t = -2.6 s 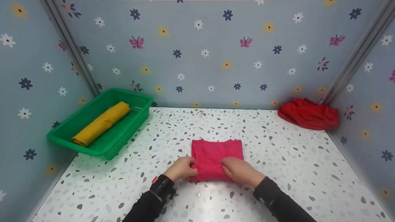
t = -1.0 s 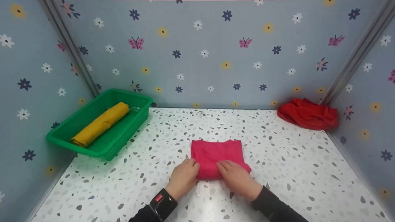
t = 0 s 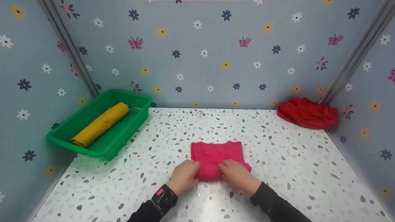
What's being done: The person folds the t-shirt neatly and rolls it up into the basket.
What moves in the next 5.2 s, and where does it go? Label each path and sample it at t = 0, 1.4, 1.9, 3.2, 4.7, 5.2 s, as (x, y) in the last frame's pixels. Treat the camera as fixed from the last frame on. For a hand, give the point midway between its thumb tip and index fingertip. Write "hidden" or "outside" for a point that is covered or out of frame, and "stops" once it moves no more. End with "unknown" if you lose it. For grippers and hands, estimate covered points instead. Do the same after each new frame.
pink t-shirt: (217, 160) (216, 164) (216, 164) (217, 163) (218, 169) (217, 176)
left hand: (191, 172) (191, 169) (192, 169) (192, 168) (192, 176) (195, 181)
right hand: (215, 168) (215, 166) (214, 164) (219, 166) (221, 172) (222, 180)

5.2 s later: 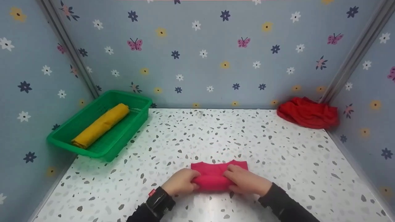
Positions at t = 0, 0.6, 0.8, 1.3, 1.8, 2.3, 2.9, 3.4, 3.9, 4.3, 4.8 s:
left hand: (195, 181) (194, 174) (194, 173) (194, 173) (194, 172) (197, 172) (196, 174) (193, 184) (192, 180) (192, 178) (200, 175)
right hand: (222, 180) (219, 173) (219, 172) (218, 168) (219, 168) (220, 168) (218, 168) (217, 178) stops

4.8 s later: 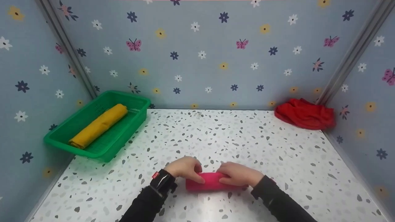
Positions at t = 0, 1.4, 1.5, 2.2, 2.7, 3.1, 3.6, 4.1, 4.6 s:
pink t-shirt: (214, 181) (215, 183) (215, 183) (215, 183) (217, 182) (215, 182) (207, 181) (192, 175) (173, 169)
left hand: (198, 175) (207, 182) (207, 182) (207, 183) (207, 183) (203, 184) (196, 183) (184, 178) (166, 172)
right hand: (214, 176) (215, 176) (215, 176) (215, 176) (225, 173) (230, 170) (226, 166) (232, 169) (244, 168)

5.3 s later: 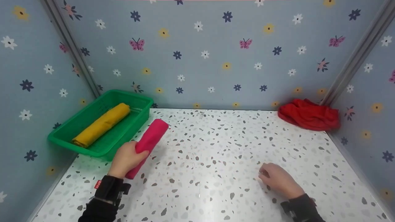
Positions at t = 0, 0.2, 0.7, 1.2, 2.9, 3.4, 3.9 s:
pink t-shirt: (146, 146) (139, 137) (124, 119) (115, 116) hidden (122, 126) (122, 126)
left hand: (140, 147) (133, 140) (117, 124) (107, 119) unknown

